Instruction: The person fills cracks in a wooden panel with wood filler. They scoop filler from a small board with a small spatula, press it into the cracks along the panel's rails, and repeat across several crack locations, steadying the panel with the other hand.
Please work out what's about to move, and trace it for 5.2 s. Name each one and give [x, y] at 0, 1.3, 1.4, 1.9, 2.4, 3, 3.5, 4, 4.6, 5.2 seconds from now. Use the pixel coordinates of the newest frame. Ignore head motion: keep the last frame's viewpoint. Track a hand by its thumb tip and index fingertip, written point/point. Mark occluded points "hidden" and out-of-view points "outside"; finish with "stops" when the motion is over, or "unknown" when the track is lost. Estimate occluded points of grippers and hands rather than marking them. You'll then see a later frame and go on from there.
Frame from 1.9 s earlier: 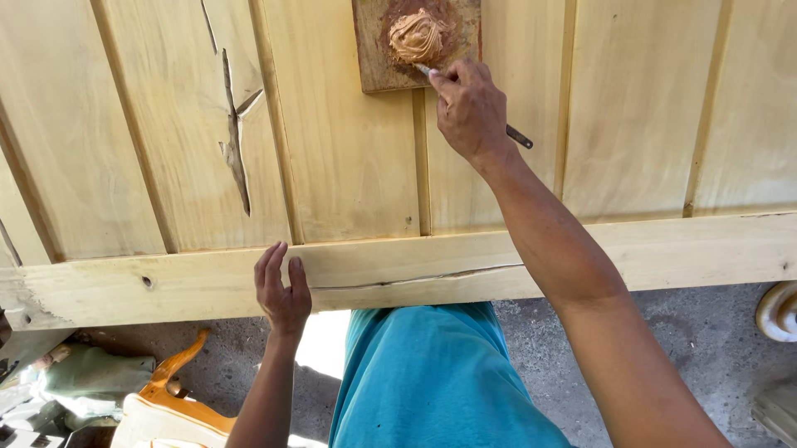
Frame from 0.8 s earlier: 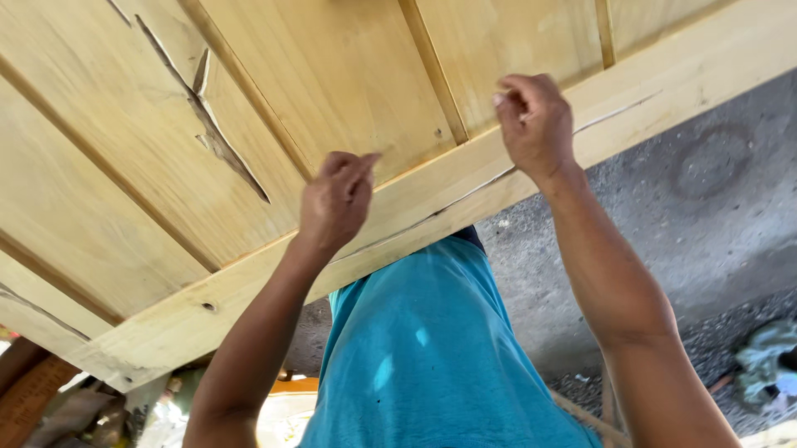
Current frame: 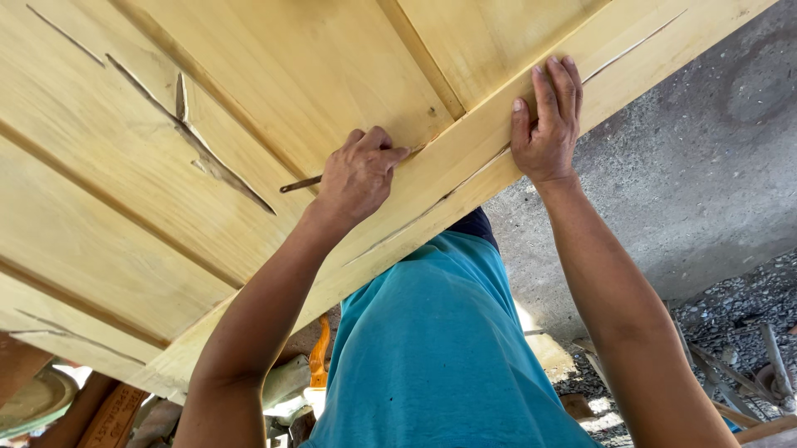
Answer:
small thin metal spatula: [347, 171] [366, 157] [372, 153] [359, 161] [369, 157] [361, 165] [378, 153] [380, 149] [324, 204] outside
left hand: [392, 160]/[413, 150] [408, 152]/[423, 136] [411, 150]/[426, 134] [397, 153]/[414, 136] [410, 152]/[423, 134] [401, 161]/[414, 139] [412, 147]/[430, 124] [414, 148]/[429, 124] [325, 209]/[322, 192] [357, 219]/[328, 220]
right hand: [520, 100]/[537, 66] [517, 95]/[533, 62] [518, 95]/[532, 63] [520, 96]/[533, 63] [519, 95]/[534, 64] [521, 94]/[534, 62] [522, 94]/[536, 62] [524, 93]/[537, 61] [397, 215]/[389, 190] outside

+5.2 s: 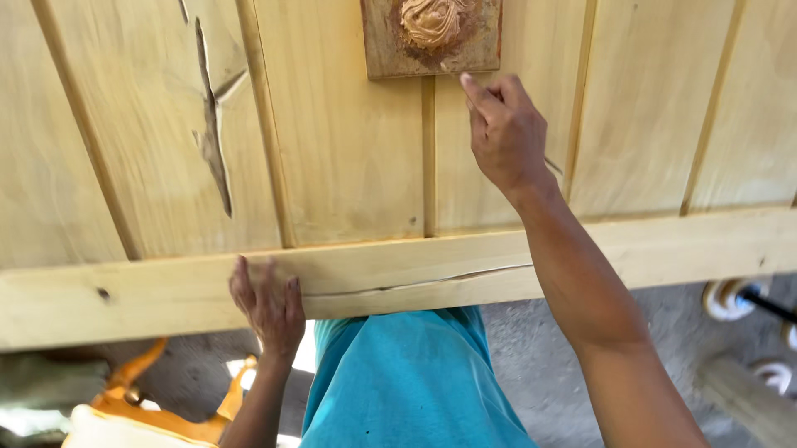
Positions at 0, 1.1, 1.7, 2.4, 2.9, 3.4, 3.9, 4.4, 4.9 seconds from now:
small thin metal spatula: [513, 126] [518, 185] [550, 205] [537, 194] [562, 197] [509, 210] [503, 208] [500, 211] [509, 207]
left hand: [294, 279]/[269, 266] [282, 264]/[230, 266] stops
right hand: [472, 101]/[465, 83] [511, 193]/[495, 188] [524, 220]/[498, 225] [506, 222]/[492, 223] [513, 224]/[494, 232] [476, 229]/[460, 232] [468, 228]/[451, 231] [473, 227]/[450, 231] [476, 227]/[464, 236]

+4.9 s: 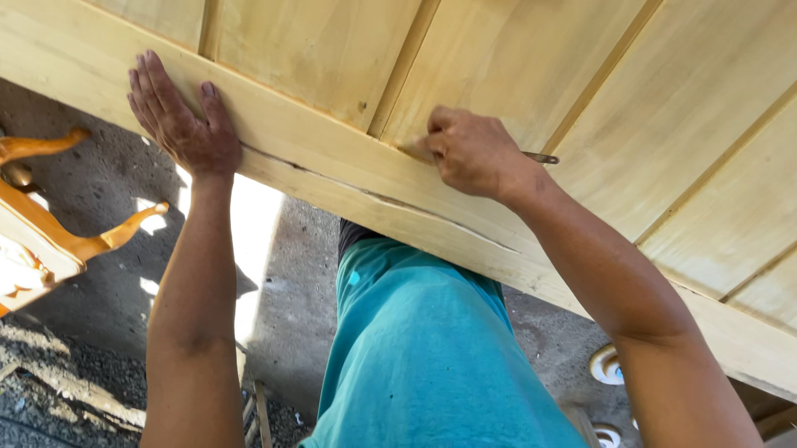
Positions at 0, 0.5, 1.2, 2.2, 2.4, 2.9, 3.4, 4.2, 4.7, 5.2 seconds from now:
small thin metal spatula: [481, 151] [464, 160] [483, 148] [564, 187] [555, 184] [531, 184] [541, 192] [498, 165] [475, 165] [460, 162]
right hand: [437, 155]/[420, 159] [425, 157]/[402, 153] [428, 146]/[421, 147] [512, 193]/[489, 187] [509, 192]/[484, 188] [498, 192]/[476, 185] [508, 197]/[479, 190] [459, 172]/[440, 168] [435, 166]/[423, 162] [423, 157]/[406, 150]

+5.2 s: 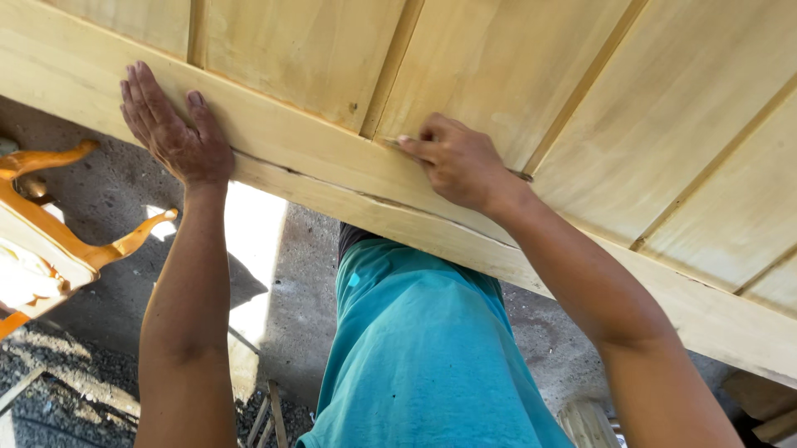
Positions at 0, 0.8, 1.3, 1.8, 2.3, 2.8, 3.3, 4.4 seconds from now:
small thin metal spatula: [458, 159] [454, 161] [561, 180] outside [509, 7] [367, 101] [411, 149] [426, 161]
left hand: [190, 85]/[134, 54] [188, 85]/[133, 55] [197, 90]/[141, 61] [235, 103]/[209, 65] [244, 117]/[223, 84] [367, 93]/[382, 93] [433, 176]/[452, 181] [444, 186]/[463, 189]
right hand: [421, 156]/[402, 149] [414, 160]/[395, 153] [534, 171]/[520, 152] outside outside [365, 119]/[408, 80] [534, 233]/[572, 239] [542, 238]/[580, 242]

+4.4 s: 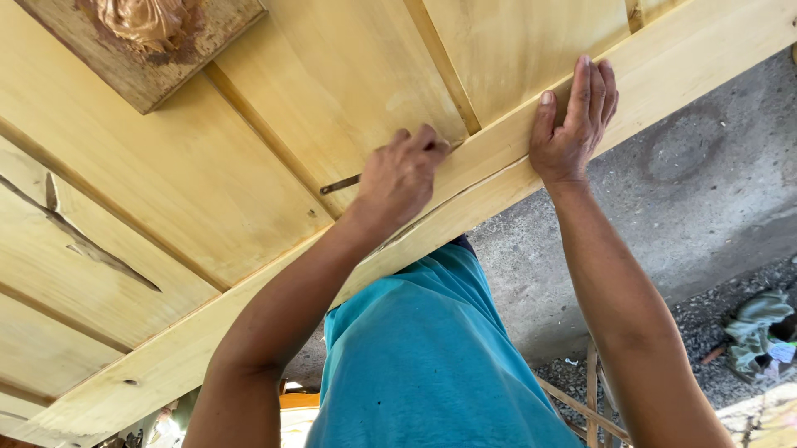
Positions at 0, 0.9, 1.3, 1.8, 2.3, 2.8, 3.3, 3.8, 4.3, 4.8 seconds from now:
small thin metal spatula: [390, 167] [385, 169] [359, 191] [391, 170] [326, 218] [484, 106] outside outside outside outside
small wooden board with filler: [141, 22] [141, 22] [141, 22] [141, 22] [141, 22] [141, 22] outside outside outside outside
left hand: [421, 166]/[437, 149] [429, 169]/[445, 145] [394, 189]/[413, 170] [428, 170]/[445, 147] [348, 207]/[353, 188] [288, 229]/[273, 214] outside outside [448, 286]/[431, 295] [416, 259]/[391, 255]
right hand: [549, 95]/[587, 57] [547, 95]/[580, 58] [548, 94]/[578, 56] [552, 93]/[583, 55] [499, 139]/[503, 114] [474, 110]/[457, 84] outside outside outside outside

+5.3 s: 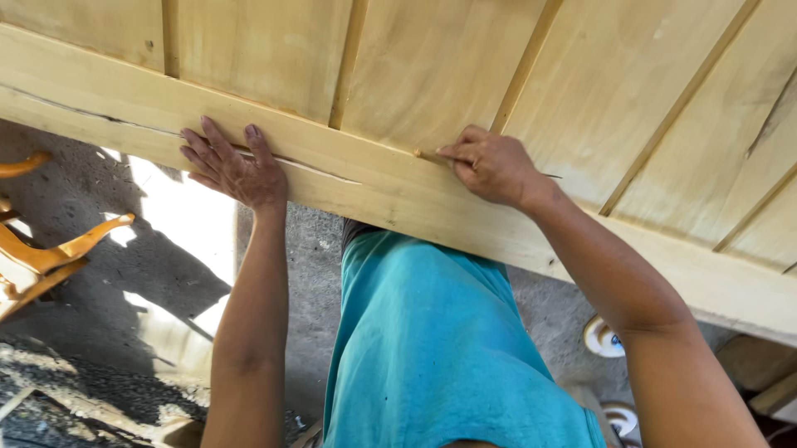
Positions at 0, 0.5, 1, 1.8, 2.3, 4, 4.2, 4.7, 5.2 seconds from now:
small thin metal spatula: [487, 164] [484, 123] [503, 126] [479, 128] [436, 131] [427, 96] [431, 100] [425, 117] [490, 144]
left hand: [253, 123]/[201, 114] [246, 118]/[192, 109] [249, 119]/[196, 109] [250, 123]/[199, 114] [259, 127]/[210, 116] [770, 328]/outside [485, 213]/[484, 199] [267, 134]/[223, 124] [267, 137]/[229, 123]
right hand: [459, 165]/[442, 158] [454, 145]/[429, 142] [445, 146]/[426, 152] [425, 143]/[406, 143] [402, 138]/[382, 132] [396, 111]/[382, 113] [392, 117]/[378, 120] [383, 125]/[369, 125] [454, 153]/[432, 151]

